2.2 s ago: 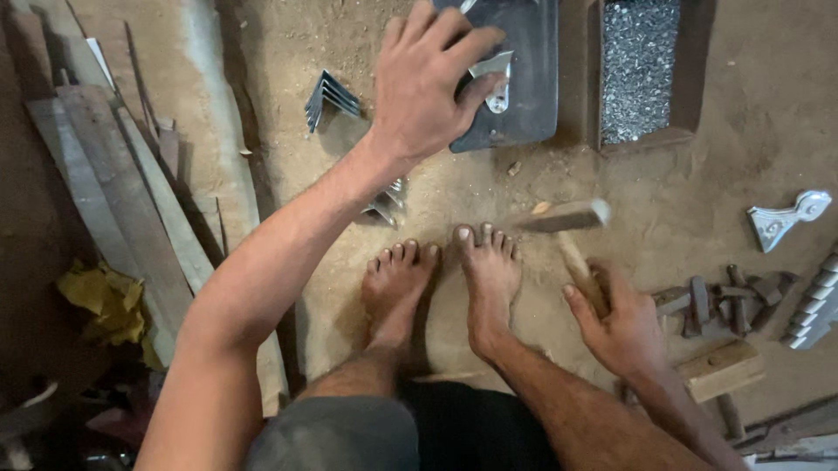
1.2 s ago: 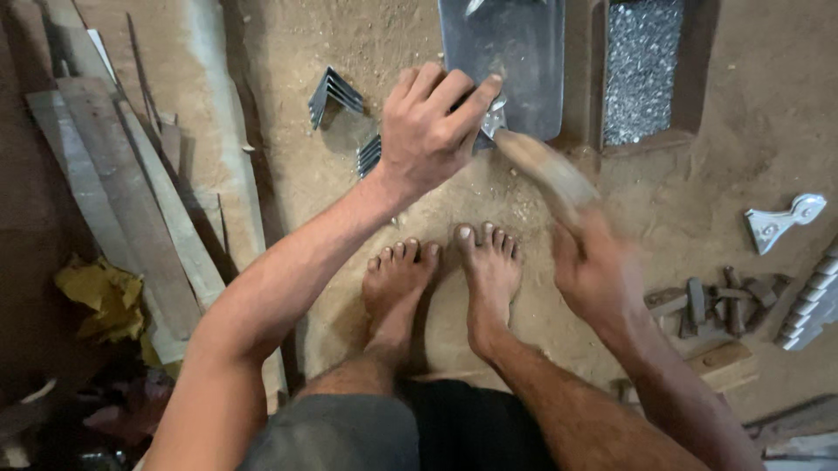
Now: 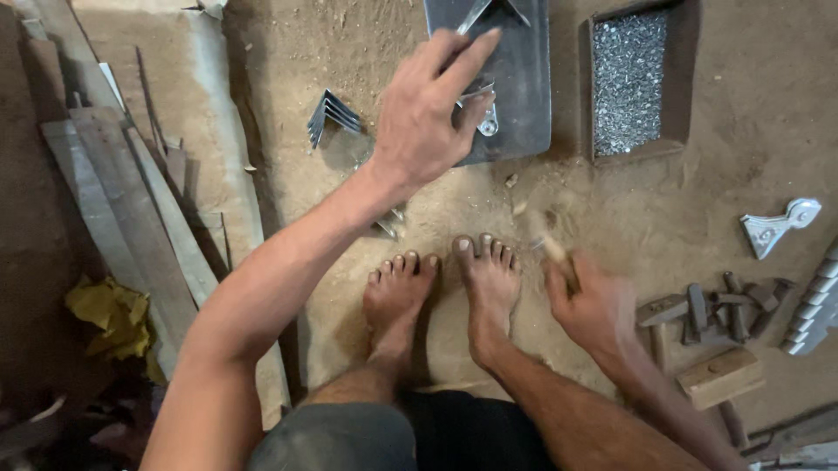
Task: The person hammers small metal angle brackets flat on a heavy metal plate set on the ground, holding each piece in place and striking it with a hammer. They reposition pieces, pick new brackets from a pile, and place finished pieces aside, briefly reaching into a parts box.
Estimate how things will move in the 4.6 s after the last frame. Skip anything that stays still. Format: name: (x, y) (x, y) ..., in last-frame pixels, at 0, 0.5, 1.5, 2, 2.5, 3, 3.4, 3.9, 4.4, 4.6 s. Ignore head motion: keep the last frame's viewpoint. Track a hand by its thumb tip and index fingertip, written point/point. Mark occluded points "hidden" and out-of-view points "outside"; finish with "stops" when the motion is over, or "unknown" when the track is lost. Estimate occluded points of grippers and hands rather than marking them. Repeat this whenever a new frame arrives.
wooden-handled hammer: (547, 238) (524, 256) (524, 256) (524, 256) (534, 249) (555, 158) (571, 176) (645, 252) (529, 263) (529, 263)
shiny metal angle bracket: (482, 110) (474, 113) (485, 102) (483, 88) (494, 108) (499, 116) (501, 115) (501, 111) (389, 214) hidden
left hand: (482, 104)/(484, 47) (462, 99)/(487, 90) (477, 87)/(483, 63) (473, 74)/(475, 47) (488, 95)/(491, 70) (487, 104)/(504, 74) (488, 100)/(504, 75) (492, 93)/(505, 69) (406, 256)/(416, 235) (391, 229)/(410, 199)
right hand: (555, 271)/(570, 268) (568, 225)/(570, 216) (515, 165)/(525, 158) (512, 142)/(525, 130) (559, 299)/(573, 279) (581, 243)/(589, 247) (584, 245)/(596, 241) (579, 237)/(588, 227) (559, 283)/(566, 266) (609, 194)/(625, 183)

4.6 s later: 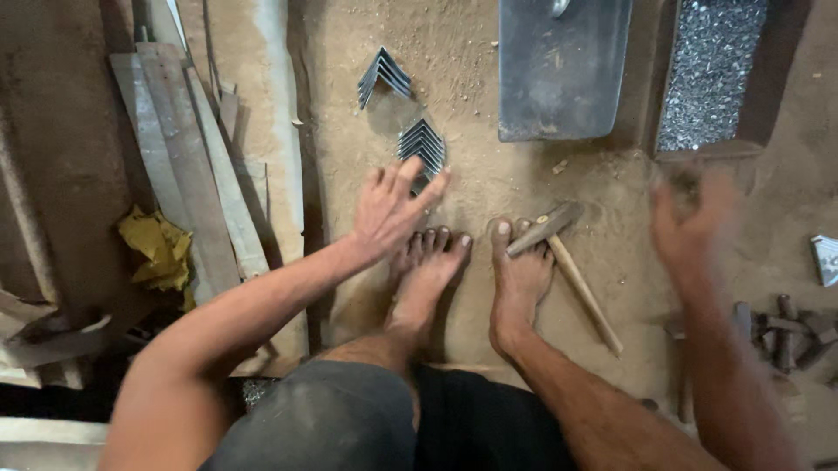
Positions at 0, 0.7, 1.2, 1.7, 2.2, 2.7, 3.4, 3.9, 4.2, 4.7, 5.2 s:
wooden-handled hammer: (560, 253) (560, 253) (560, 253) (560, 253) (577, 235) (604, 134) (703, 189) (560, 251) stops
shiny metal angle bracket: (559, 7) (559, 7) (553, 32) (545, 72) (545, 71) (544, 78) (550, 71) (547, 77) (539, 73) (544, 46) (558, 68)
left hand: (421, 197)/(444, 169) (564, 28)/outside (548, 17)/outside (546, 60)/(544, 44) (539, 56)/(536, 37) (530, 64)/(549, 36) (546, 61)/(553, 36) (534, 49)/(540, 21) (518, 84)/(551, 59) (542, 31)/(546, 8) (555, 54)/(560, 35)
right hand: (657, 189)/(676, 180) (698, 117)/(710, 108) (588, 124)/(597, 118) (586, 211)/(597, 205) (598, 301)/(614, 284) (614, 234)/(621, 249) (628, 275)/(647, 253) (594, 271)/(590, 267) (613, 256)/(615, 254) (565, 129)/(572, 111) (563, 288)/(585, 268)

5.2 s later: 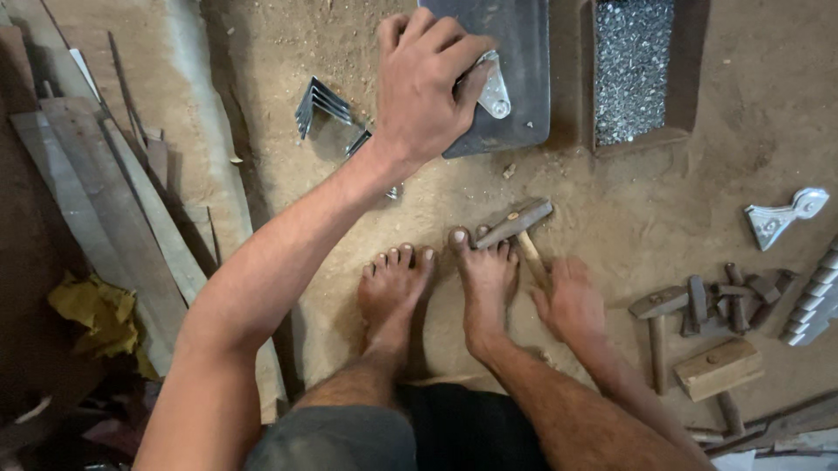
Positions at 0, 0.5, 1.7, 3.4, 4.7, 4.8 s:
wooden-handled hammer: (526, 243) (588, 175) (554, 128) (524, 250) (549, 167) (599, 218)
left hand: (490, 66)/(492, 47) (476, 76)/(502, 52) (487, 50)/(501, 25) unknown
right hand: (533, 284)/(551, 261) (582, 253)/(587, 246) (566, 212)/(578, 206) (552, 184)/(555, 172) (571, 249)/(582, 249) (578, 251)/(586, 252)

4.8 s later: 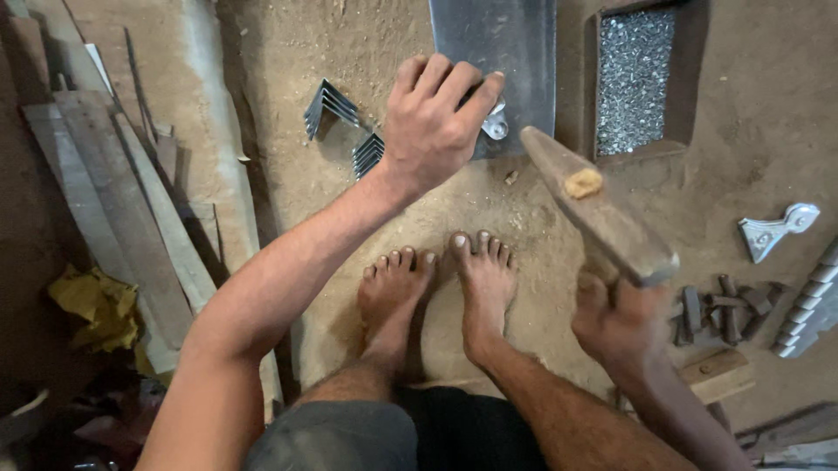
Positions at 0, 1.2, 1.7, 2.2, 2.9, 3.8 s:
wooden-handled hammer: (596, 216) (526, 254) (526, 254) (523, 253) (580, 170) (646, 202)
shiny metal angle bracket: (494, 118) (475, 103) (481, 72) (499, 102) (502, 112) (499, 101)
left hand: (479, 104)/(496, 76) (455, 87)/(460, 62) (476, 59)/(477, 29) (501, 86)/(501, 66) (488, 93)/(510, 67) (486, 83)/(506, 61)
right hand: (574, 248)/(582, 250) (577, 258)/(572, 250) (512, 140)/(512, 118) (534, 295)/(548, 277) (585, 266)/(605, 230) (586, 278)/(605, 266)

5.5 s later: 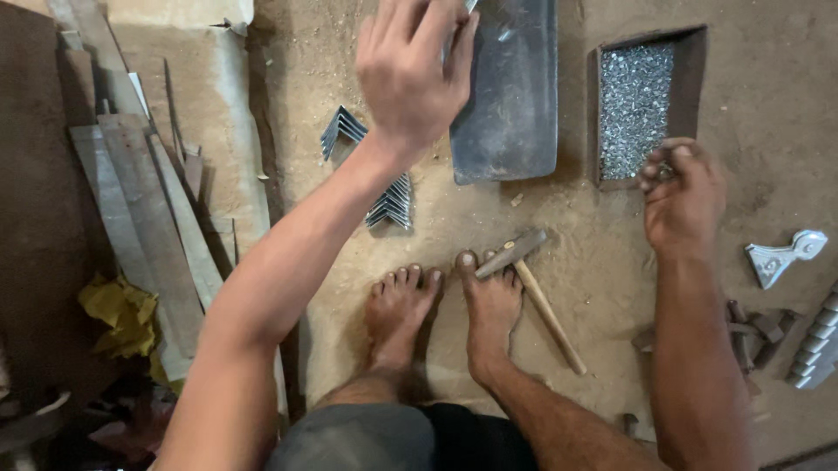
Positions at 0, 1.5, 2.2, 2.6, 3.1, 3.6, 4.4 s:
wooden-handled hammer: (526, 275) (561, 206) (624, 261) (551, 217) (525, 278) (525, 278) (573, 216)
shiny metal angle bracket: hidden (509, 153) (501, 133) (503, 130) (492, 131) (497, 110) (507, 143)
right hand: (674, 152)/(669, 147) (580, 280)/(593, 280) (574, 293)/(589, 283) (550, 269)/(568, 274) (580, 272)/(583, 265) (535, 170)/(537, 158) (582, 295)/(596, 293)

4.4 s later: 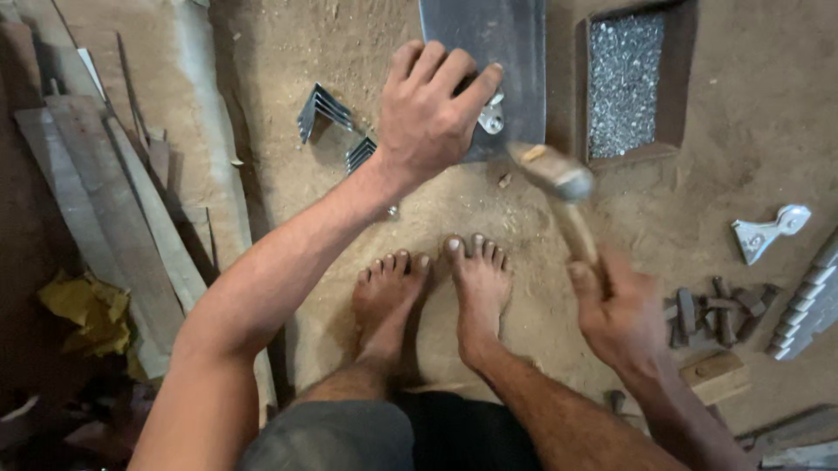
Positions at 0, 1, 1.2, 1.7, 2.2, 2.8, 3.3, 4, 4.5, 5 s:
wooden-handled hammer: (560, 191) (644, 210) (657, 233) (515, 261) (515, 261) (509, 258) (554, 191) (532, 156) (602, 207) (533, 185)
shiny metal angle bracket: (491, 113) (482, 91) (485, 91) (384, 231) (374, 235) stops
shiny metal angle bracket: hidden hidden hidden hidden outside (483, 68) (473, 117) (476, 119) (479, 114) (480, 110)
left hand: (475, 95)/(495, 68) (472, 73)/(487, 50) (478, 69)/(491, 46) (380, 232)/(390, 214) (454, 70)/(418, 56) (475, 42)/(467, 29) (471, 104)/(470, 86) (465, 109)/(477, 83) (467, 100)/(480, 75) (480, 93)/(484, 66)
right hand: (570, 271)/(584, 269) (595, 283)/(614, 269) (572, 236)/(586, 231) (571, 263)/(566, 258) (522, 184)/(527, 176) (520, 289)/(536, 274) (572, 279)/(575, 272) (561, 249)/(569, 254) (575, 247)/(597, 241) (535, 243)/(554, 249)

